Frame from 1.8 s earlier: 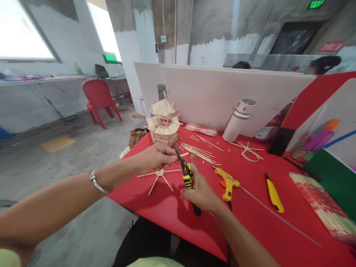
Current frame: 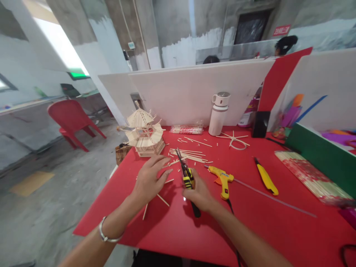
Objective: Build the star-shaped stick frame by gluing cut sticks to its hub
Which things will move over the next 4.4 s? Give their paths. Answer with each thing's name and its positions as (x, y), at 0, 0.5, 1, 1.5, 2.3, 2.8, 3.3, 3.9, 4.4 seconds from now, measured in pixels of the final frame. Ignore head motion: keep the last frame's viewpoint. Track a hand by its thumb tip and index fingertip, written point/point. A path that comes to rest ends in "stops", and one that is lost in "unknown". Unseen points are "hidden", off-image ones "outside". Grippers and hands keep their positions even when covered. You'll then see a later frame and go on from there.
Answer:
yellow and black snips: (187, 179) (187, 177) (187, 177) (188, 196) (197, 205) (218, 214) (214, 208) (189, 200) (185, 203)
long wooden stick: (171, 165) (174, 161) (169, 164) (148, 180) (170, 185) (181, 168) (183, 161) (167, 173) (164, 178)
left hand: (170, 170)/(171, 161) (176, 164)/(175, 163) (169, 170)/(169, 172) (188, 188)/(191, 176) (182, 200)/(190, 190) (177, 174)/(178, 175) (180, 166)/(183, 166) (167, 177)/(169, 176) (167, 180)/(170, 178)
right hand: (185, 192)/(186, 181) (186, 190)/(186, 178) (184, 194)/(186, 181) (182, 208)/(179, 190) (188, 232)/(189, 200) (208, 244)/(208, 217) (210, 238)/(206, 213) (191, 231)/(186, 193) unknown

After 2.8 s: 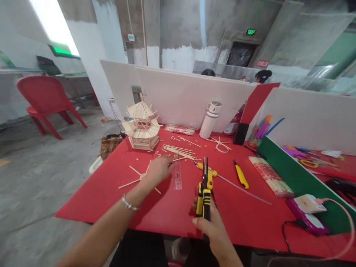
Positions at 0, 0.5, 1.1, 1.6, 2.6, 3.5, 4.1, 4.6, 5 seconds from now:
yellow and black snips: (205, 196) (207, 191) (184, 184) (179, 185) (168, 189) (160, 171) (165, 195) (170, 201) (175, 196)
long wooden stick: (175, 160) (177, 155) (166, 160) (163, 164) (158, 168) (147, 162) (154, 171) (162, 174) (157, 166)
left hand: (171, 165)/(171, 167) (174, 159)/(175, 159) (167, 162)/(167, 163) (167, 164)/(168, 165) (161, 167)/(161, 173) (150, 163)/(150, 167) (157, 171)/(157, 176) (163, 175)/(162, 180) (157, 168)/(157, 172)
right hand: (196, 218)/(196, 199) (198, 214)/(194, 197) (182, 209)/(179, 180) unknown

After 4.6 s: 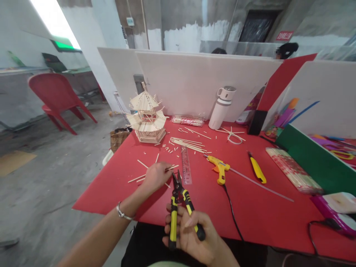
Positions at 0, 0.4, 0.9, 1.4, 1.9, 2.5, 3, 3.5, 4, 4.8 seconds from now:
yellow and black snips: (180, 202) (185, 195) (199, 188) (206, 186) (205, 190) (213, 214) stops
long wooden stick: (170, 168) (164, 161) (171, 170) (180, 168) (181, 173) (189, 175) stops
short wooden stick piece: hidden hidden (180, 176) hidden hidden (192, 173) stops
left hand: (171, 169)/(171, 174) (165, 163)/(165, 167) (171, 170)/(171, 175) (179, 173)/(174, 174) (176, 178)/(176, 182) (189, 173)/(192, 189) (189, 179)/(185, 188) (189, 179)/(183, 188) (190, 178)/(186, 188) (187, 178)/(188, 186)
right hand: (188, 224)/(177, 213) (184, 231)/(176, 208) (197, 211)/(195, 188) (207, 203)/(218, 183) (201, 198)/(208, 187) (195, 176)/(191, 172) (190, 177)/(187, 172) (189, 177)/(186, 173) (191, 175)/(187, 175) (191, 169)/(188, 173)

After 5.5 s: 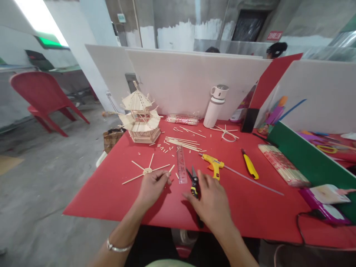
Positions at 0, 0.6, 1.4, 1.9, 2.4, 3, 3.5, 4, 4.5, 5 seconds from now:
yellow and black snips: (195, 188) (202, 185) (163, 192) (164, 190) (164, 194) (170, 182) (169, 185) (171, 185) (166, 185) (164, 188)
long wooden stick: (170, 171) (167, 168) (152, 166) (152, 166) (152, 169) (147, 167) (143, 164) (148, 163) (150, 164) (147, 169)
left hand: (171, 173)/(171, 184) (168, 170)/(167, 180) (153, 168)/(151, 178) (149, 170)/(149, 179) (151, 173)/(151, 182) (146, 171)/(145, 173) (175, 182)/(177, 166) (168, 181)/(168, 168) (152, 163)/(150, 175) (149, 170)/(143, 182)
right hand: (187, 192)/(197, 174) (208, 206)/(201, 187) (167, 239)/(176, 178) (172, 225)/(173, 177) (173, 227)/(171, 182) (168, 212)/(168, 178) (169, 209)/(168, 174) (171, 208)/(167, 184) (174, 205)/(175, 177) (174, 206)/(172, 177)

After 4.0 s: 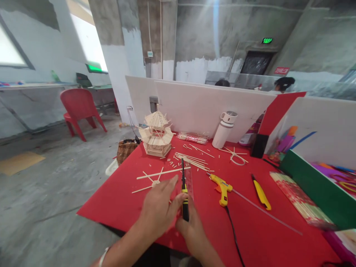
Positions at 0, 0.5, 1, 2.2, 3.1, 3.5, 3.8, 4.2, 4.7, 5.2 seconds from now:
yellow and black snips: (185, 194) (181, 195) (180, 199) (183, 195) (190, 195) (192, 195) (203, 201) (205, 202) (209, 204) (214, 206)
long wooden stick: (162, 173) (166, 173) (164, 177) (170, 175) (170, 176) (171, 175) (176, 169) (208, 147) (212, 144) (170, 202)
left hand: (181, 191)/(181, 179) (168, 173)/(165, 183) (165, 178)/(159, 188) (171, 176)/(167, 186) (174, 177)/(171, 183) (174, 175)/(171, 183) (184, 170)/(180, 175) (208, 148)/(205, 151) (210, 149)/(208, 151) (187, 191)/(180, 195)
right hand: (179, 221)/(177, 196) (181, 220)/(185, 191) (181, 221)/(182, 191) (186, 220)/(186, 189) (194, 217)/(189, 201) (196, 214)/(193, 196) (206, 217)/(214, 199) (209, 218)/(218, 203) unknown

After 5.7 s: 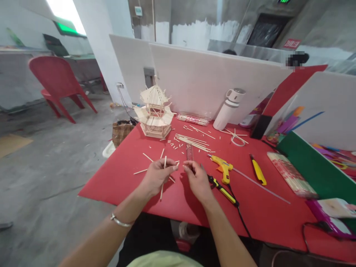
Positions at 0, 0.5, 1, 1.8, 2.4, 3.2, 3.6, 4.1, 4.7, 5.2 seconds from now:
long wooden stick: (164, 177) (169, 177) (170, 192) (172, 191) (170, 181) (170, 180) (171, 181) (171, 176) (167, 177) (166, 176)
short wooden stick piece: (184, 165) (185, 176) (183, 183) (184, 183) (181, 174) (182, 172) (180, 179) (177, 173) stops
short wooden stick piece: (177, 164) (180, 179) (182, 183) (185, 184) (172, 175) stops
left hand: (180, 167)/(176, 166) (180, 179)/(177, 175) (181, 188)/(185, 185) (183, 188)/(186, 185) (174, 177)/(174, 186) (175, 176)/(174, 180) (180, 179)/(178, 179) (176, 174)/(175, 174) (172, 173)/(171, 178) (172, 174)/(169, 182)
right hand: (186, 167)/(183, 165) (183, 178)/(182, 178) (184, 184)/(183, 184) (183, 184)/(184, 186) (180, 176)/(183, 176) (183, 173)/(183, 175) (181, 180)/(179, 181) (178, 172)/(179, 177) (181, 166)/(183, 168) (187, 157)/(191, 157)

